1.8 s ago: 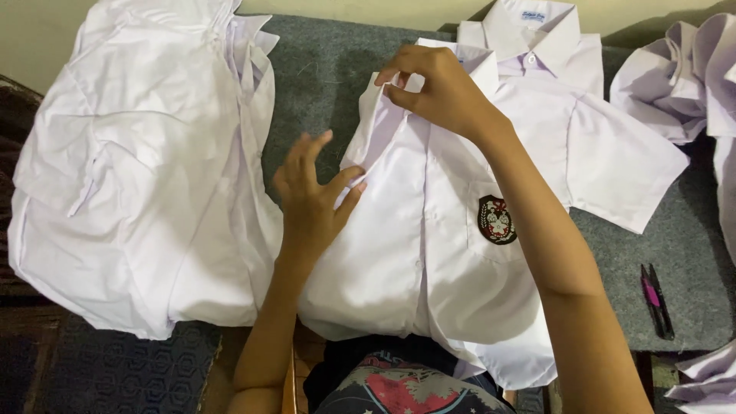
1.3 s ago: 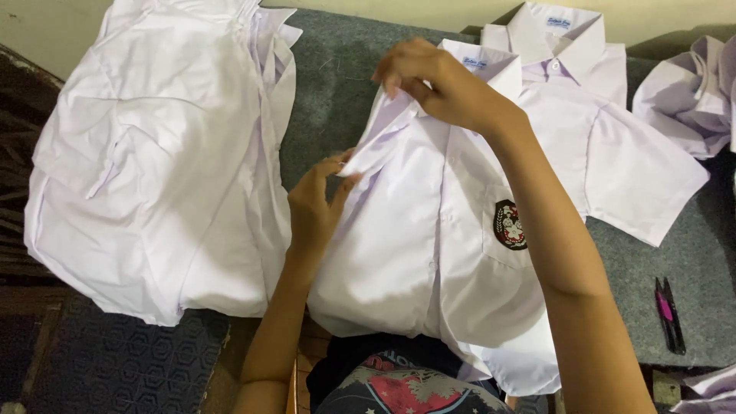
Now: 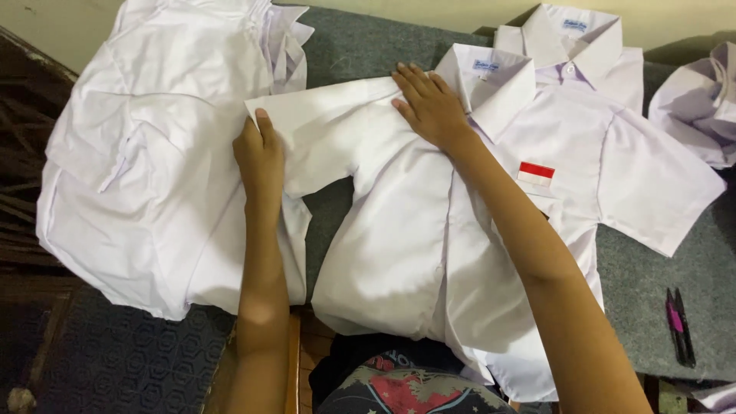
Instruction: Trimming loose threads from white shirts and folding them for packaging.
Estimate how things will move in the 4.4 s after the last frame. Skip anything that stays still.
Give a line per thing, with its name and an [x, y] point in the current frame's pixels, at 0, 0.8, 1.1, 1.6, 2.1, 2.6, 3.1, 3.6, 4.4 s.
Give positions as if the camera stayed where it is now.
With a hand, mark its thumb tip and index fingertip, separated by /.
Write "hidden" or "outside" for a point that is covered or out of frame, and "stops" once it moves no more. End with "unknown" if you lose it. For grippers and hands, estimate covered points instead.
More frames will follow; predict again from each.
left hand: [259, 112]/[269, 134] [250, 116]/[255, 147] [254, 123]/[239, 108] [299, 145]/[291, 115] [316, 134]/[299, 103] [359, 126]/[365, 97] [425, 155]/[438, 127] [473, 148]/[485, 125] [507, 111]/[505, 92]
right hand: [394, 102]/[392, 72] [405, 93]/[400, 69] [393, 99]/[395, 66] [365, 150]/[359, 120] [367, 151]/[362, 120] [385, 158]/[379, 130] [463, 183]/[467, 154] [500, 194]/[496, 181] [618, 230]/[613, 221]

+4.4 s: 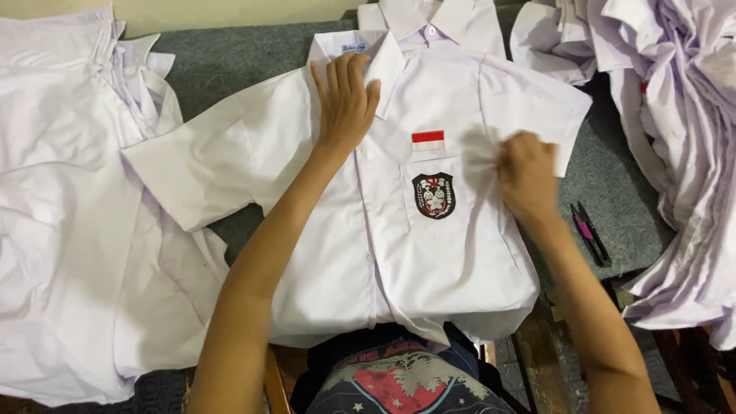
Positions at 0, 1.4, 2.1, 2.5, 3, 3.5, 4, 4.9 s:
black and pink thread snips: [589, 233] [589, 233] [589, 233] [589, 233] [573, 218] [536, 187] [483, 164] [482, 165]
left hand: [377, 83]/[369, 66] [383, 150]/[401, 136] [392, 172]/[397, 168] [397, 166]/[384, 176] [472, 274]/[502, 253] [456, 150]/[460, 144] [446, 151]/[444, 146] [453, 143]/[446, 144]
right hand: [511, 163]/[505, 156] [477, 159]/[477, 152] [529, 178]/[526, 169] [589, 214]/[607, 199] [566, 220]/[585, 218] [532, 184]/[543, 183] [483, 167]/[495, 146] [479, 167]/[482, 144]

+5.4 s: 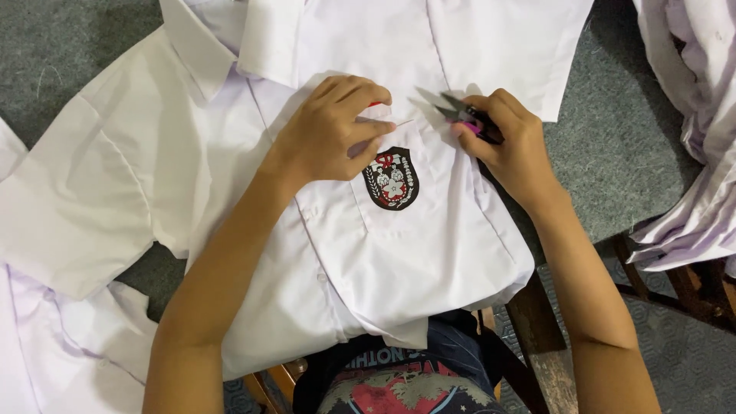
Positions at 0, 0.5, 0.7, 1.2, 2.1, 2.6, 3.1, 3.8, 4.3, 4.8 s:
black and pink thread snips: [462, 115] [465, 129] [467, 128] [457, 127] [446, 113] [441, 117] [423, 107] [417, 109] stops
left hand: [383, 131]/[384, 135] [397, 155]/[379, 122] [397, 155]/[389, 140] [383, 168]/[395, 142] [399, 129]/[394, 128] [394, 132]/[387, 131] [391, 131]/[385, 134] [376, 129]/[384, 128] [381, 123]/[378, 131] [383, 126]/[380, 133]
right hand: [454, 128]/[462, 102] [428, 143]/[458, 133] [426, 143]/[458, 133] [416, 146]/[445, 130] [404, 143]/[432, 129] [418, 137]/[440, 129] [419, 129]/[431, 100] [408, 140]/[424, 122] [414, 132]/[433, 118] [415, 133]/[433, 119]

